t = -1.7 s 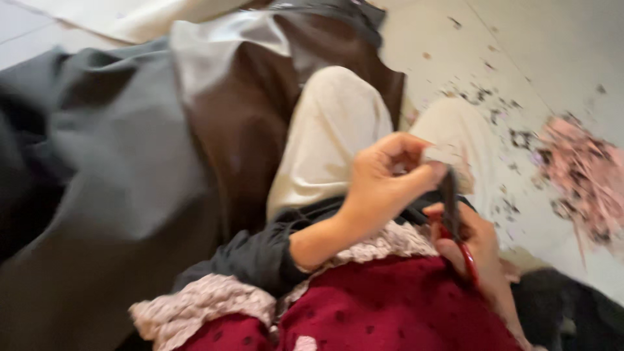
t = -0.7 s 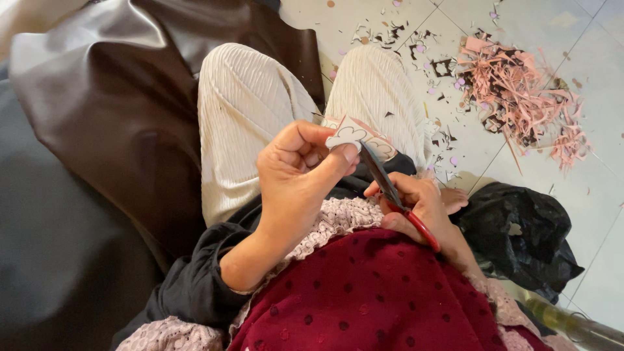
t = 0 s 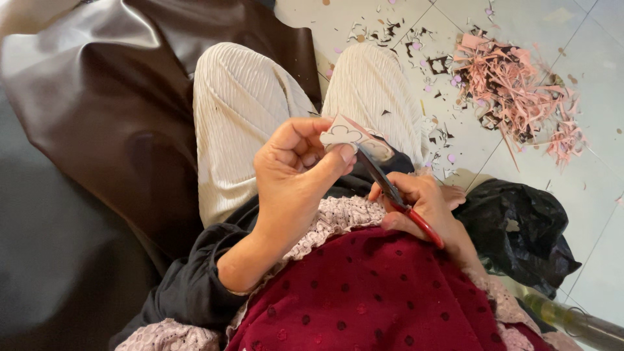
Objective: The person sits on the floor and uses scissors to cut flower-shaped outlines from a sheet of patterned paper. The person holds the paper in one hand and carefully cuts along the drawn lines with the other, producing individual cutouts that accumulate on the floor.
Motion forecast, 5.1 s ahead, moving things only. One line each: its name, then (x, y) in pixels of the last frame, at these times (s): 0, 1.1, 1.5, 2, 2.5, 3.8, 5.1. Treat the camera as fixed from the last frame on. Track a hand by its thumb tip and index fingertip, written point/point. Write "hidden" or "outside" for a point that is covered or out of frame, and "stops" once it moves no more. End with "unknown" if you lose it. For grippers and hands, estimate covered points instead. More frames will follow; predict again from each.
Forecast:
red-handled scissors: (395, 198) (409, 196) (407, 198) (395, 192) (393, 195) (395, 198) (396, 191)
white paper flower piece: (341, 136) (337, 130) (355, 146) (371, 166) (379, 172) (375, 181) (362, 167)
left hand: (343, 150)/(334, 129) (332, 137)/(327, 130) (350, 154)/(346, 143) (368, 172)/(357, 161) (375, 177)/(363, 168) (366, 176)/(366, 174) (363, 167)/(356, 177)
right hand: (385, 225)/(375, 198) (411, 231)/(386, 194) (419, 230)/(377, 196) (421, 231)/(361, 189) (413, 231)/(361, 177) (402, 212)/(365, 191) (419, 229)/(372, 187)

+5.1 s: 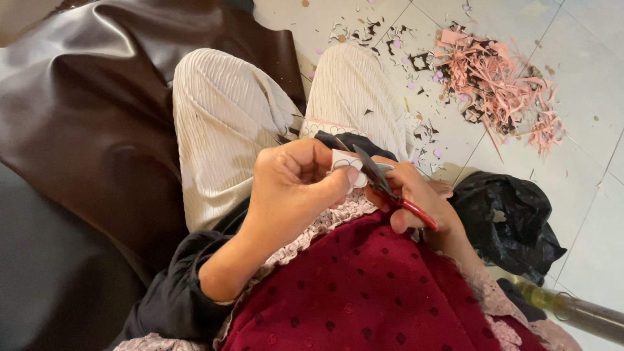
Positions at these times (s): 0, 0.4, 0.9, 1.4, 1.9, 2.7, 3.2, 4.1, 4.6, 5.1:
red-handled scissors: (384, 189) (378, 188) (380, 190) (375, 187) (369, 185) (368, 181) (368, 180) (390, 194) (390, 202) (389, 204)
white paper flower piece: (348, 167) (345, 157) (343, 160) (340, 156) (337, 147) (340, 150) (343, 154) (331, 144) (332, 151) (335, 158)
left hand: (350, 167)/(343, 177) (348, 159)/(347, 163) (348, 167)/(343, 168) (348, 163)/(342, 163) (347, 154)/(341, 149) (349, 157)/(344, 156) (351, 162)/(344, 163) (336, 155)/(337, 143) (337, 162)/(337, 153) (340, 168)/(343, 159)
right hand: (407, 226)/(361, 186) (398, 221)/(358, 191) (405, 221)/(355, 185) (397, 223)/(351, 185) (385, 218)/(347, 177) (374, 203)/(345, 177) (391, 211)/(341, 182) (381, 227)/(369, 184) (381, 234)/(368, 193) (382, 236)/(369, 200)

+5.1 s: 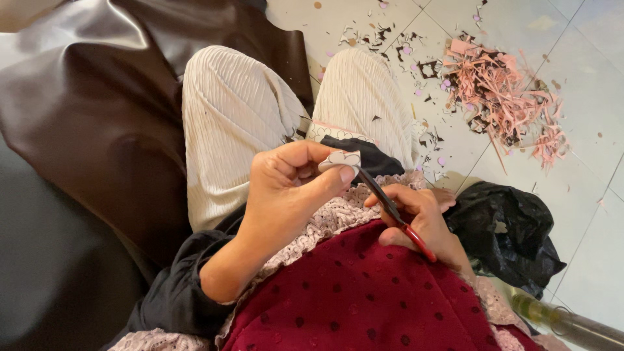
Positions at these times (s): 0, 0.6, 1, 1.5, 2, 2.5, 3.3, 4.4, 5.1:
red-handled scissors: (392, 210) (404, 210) (406, 210) (408, 198) (389, 199) (385, 199) (381, 199) (389, 197) (382, 198)
white paper flower piece: (341, 161) (343, 169) (341, 166) (348, 160) (365, 178) (367, 178) (367, 180) (343, 168) (347, 168)
left hand: (346, 171)/(349, 162) (347, 178)/(346, 174) (344, 177)/(345, 168) (348, 163)/(349, 156) (363, 175)/(353, 164) (362, 179)/(349, 169) (360, 180)/(347, 174) (343, 172)/(344, 158) (349, 175)/(343, 158)
right hand: (383, 241)/(372, 205) (394, 246)/(386, 211) (396, 244)/(389, 212) (422, 233)/(379, 185) (415, 239)/(354, 179) (413, 235)/(350, 173) (405, 239)/(350, 187) (409, 236)/(362, 188) (406, 236)/(356, 191)

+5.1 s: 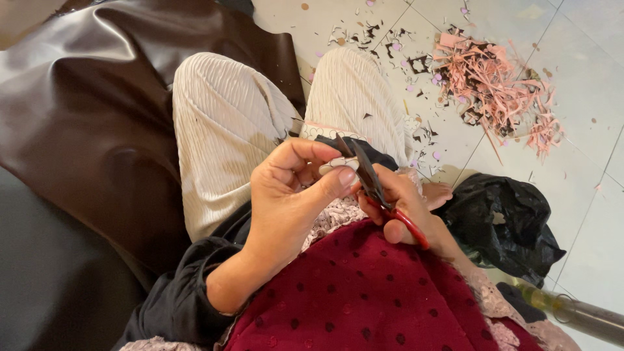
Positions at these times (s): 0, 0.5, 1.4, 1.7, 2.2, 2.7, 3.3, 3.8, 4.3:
red-handled scissors: (377, 196) (375, 195) (376, 195) (373, 192) (379, 188) (385, 198) (385, 198) (388, 200) (381, 128)
white paper flower piece: (340, 168) (341, 170) (341, 170) (341, 172) (329, 162) (322, 150) (319, 151) (321, 154) (308, 61)
left hand: (342, 174)/(336, 158) (342, 175)/(337, 158) (343, 178)/(329, 158) (349, 179)/(331, 156) (334, 168)/(328, 151) (332, 161)/(326, 125) (328, 160)/(316, 116) (333, 162)/(319, 116) (319, 77)/(309, 23)
right hand: (402, 232)/(352, 190) (400, 232)/(352, 190) (382, 207)/(344, 192) (412, 228)/(338, 185) (387, 216)/(355, 186) (374, 232)/(364, 188) (385, 239)/(364, 191) (379, 233)/(367, 193) (366, 158)/(369, 135)

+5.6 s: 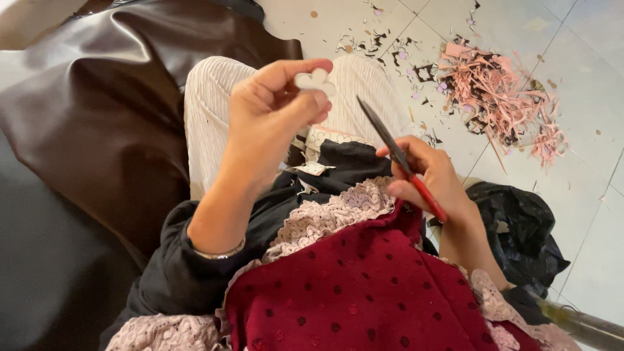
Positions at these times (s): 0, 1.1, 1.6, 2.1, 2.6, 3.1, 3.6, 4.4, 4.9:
red-handled scissors: (403, 162) (395, 178) (393, 84) (398, 80) (392, 70) (368, 89) stops
white paper flower piece: (315, 84) (344, 109) (346, 96) (347, 87) (348, 80) (333, 92) (329, 89) stops
left hand: (322, 94)/(325, 67) (337, 117)/(332, 78) outside unknown
right hand: (387, 189)/(384, 155) (376, 204)/(378, 173) (378, 105)/(378, 99) (390, 98)/(383, 86) (358, 80)/(373, 56) (346, 95)/(353, 78) (334, 100)/(348, 76) (339, 97)/(348, 76) (339, 96)/(347, 76)

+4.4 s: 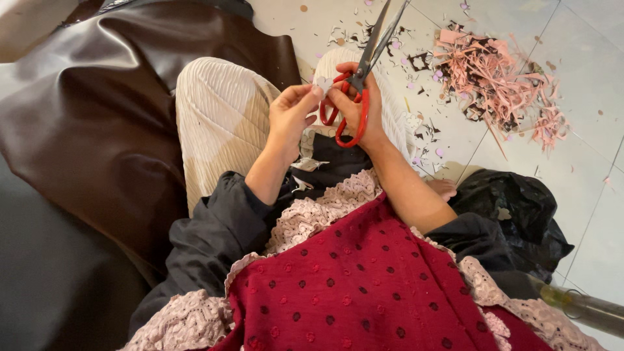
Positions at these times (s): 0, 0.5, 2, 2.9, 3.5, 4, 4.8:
red-handled scissors: (358, 81) (358, 80) (411, 113) (421, 117) (428, 111) (405, 116) (382, 184)
white paper flower piece: (323, 86) (321, 87) (340, 128) (342, 131) (356, 122) (334, 109) (321, 109)
left hand: (313, 91)/(314, 91) (316, 95)/(314, 92) (339, 125)/(338, 99) (340, 133)/(341, 106) (340, 129)/(342, 102) (324, 115)/(321, 103) (320, 116)/(321, 104)
right hand: (333, 92)/(342, 69) (333, 91)/(340, 70) (362, 131)/(381, 92) (372, 135)/(391, 94) (380, 123)/(403, 86) (373, 138)/(378, 100) (359, 199)/(361, 170)

